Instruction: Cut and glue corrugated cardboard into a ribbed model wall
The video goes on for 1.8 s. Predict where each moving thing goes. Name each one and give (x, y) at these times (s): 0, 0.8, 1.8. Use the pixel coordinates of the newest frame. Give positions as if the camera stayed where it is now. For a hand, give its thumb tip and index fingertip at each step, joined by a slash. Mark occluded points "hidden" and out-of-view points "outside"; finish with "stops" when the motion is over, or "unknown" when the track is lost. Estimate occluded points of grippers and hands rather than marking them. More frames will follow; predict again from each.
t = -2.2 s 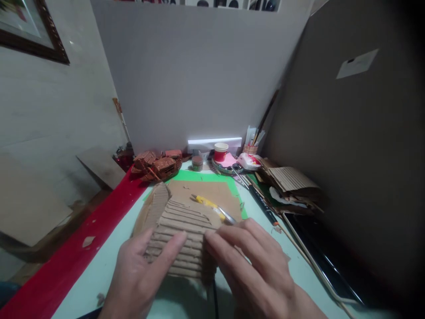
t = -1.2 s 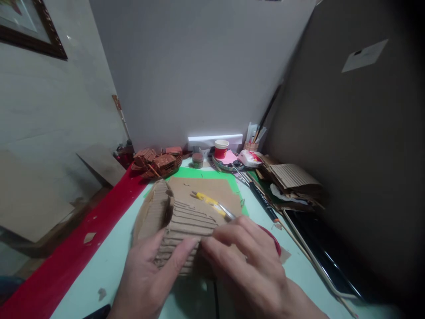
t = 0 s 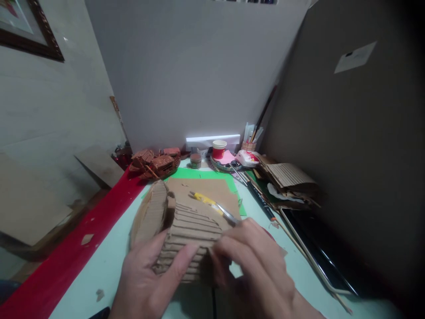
partly peeled corrugated cardboard piece: (190, 240) (186, 235) (185, 227)
left hand: (196, 235)/(198, 224) (184, 225)/(184, 212) (175, 223)/(174, 197)
right hand: (225, 246)/(216, 252) (234, 232)/(225, 236) (215, 245)/(209, 242)

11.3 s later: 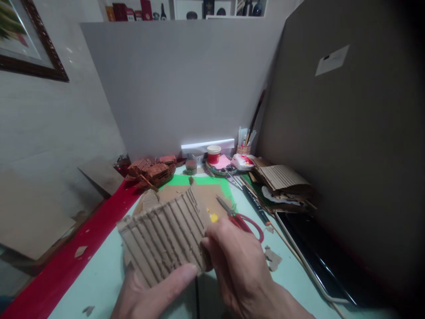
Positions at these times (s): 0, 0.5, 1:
right hand: (210, 241)/(211, 261) (218, 232)/(215, 254) (236, 207)/(235, 228)

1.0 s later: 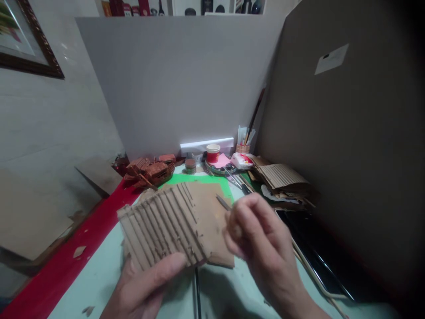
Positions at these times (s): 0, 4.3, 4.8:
partly peeled corrugated cardboard piece: hidden (143, 212) (151, 217)

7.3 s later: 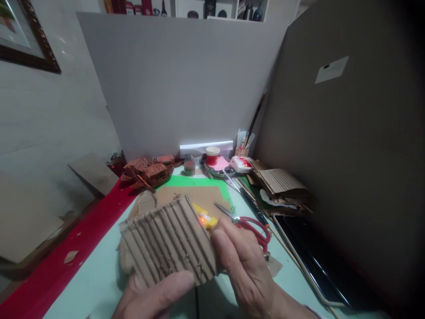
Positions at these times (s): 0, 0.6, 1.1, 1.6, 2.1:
partly peeled corrugated cardboard piece: (171, 244) (173, 218) (174, 210) (189, 207) (168, 213)
right hand: (216, 229)/(220, 260) (249, 189)/(250, 213) (243, 227)/(231, 229) (246, 196)/(254, 212) (222, 218)/(227, 226)

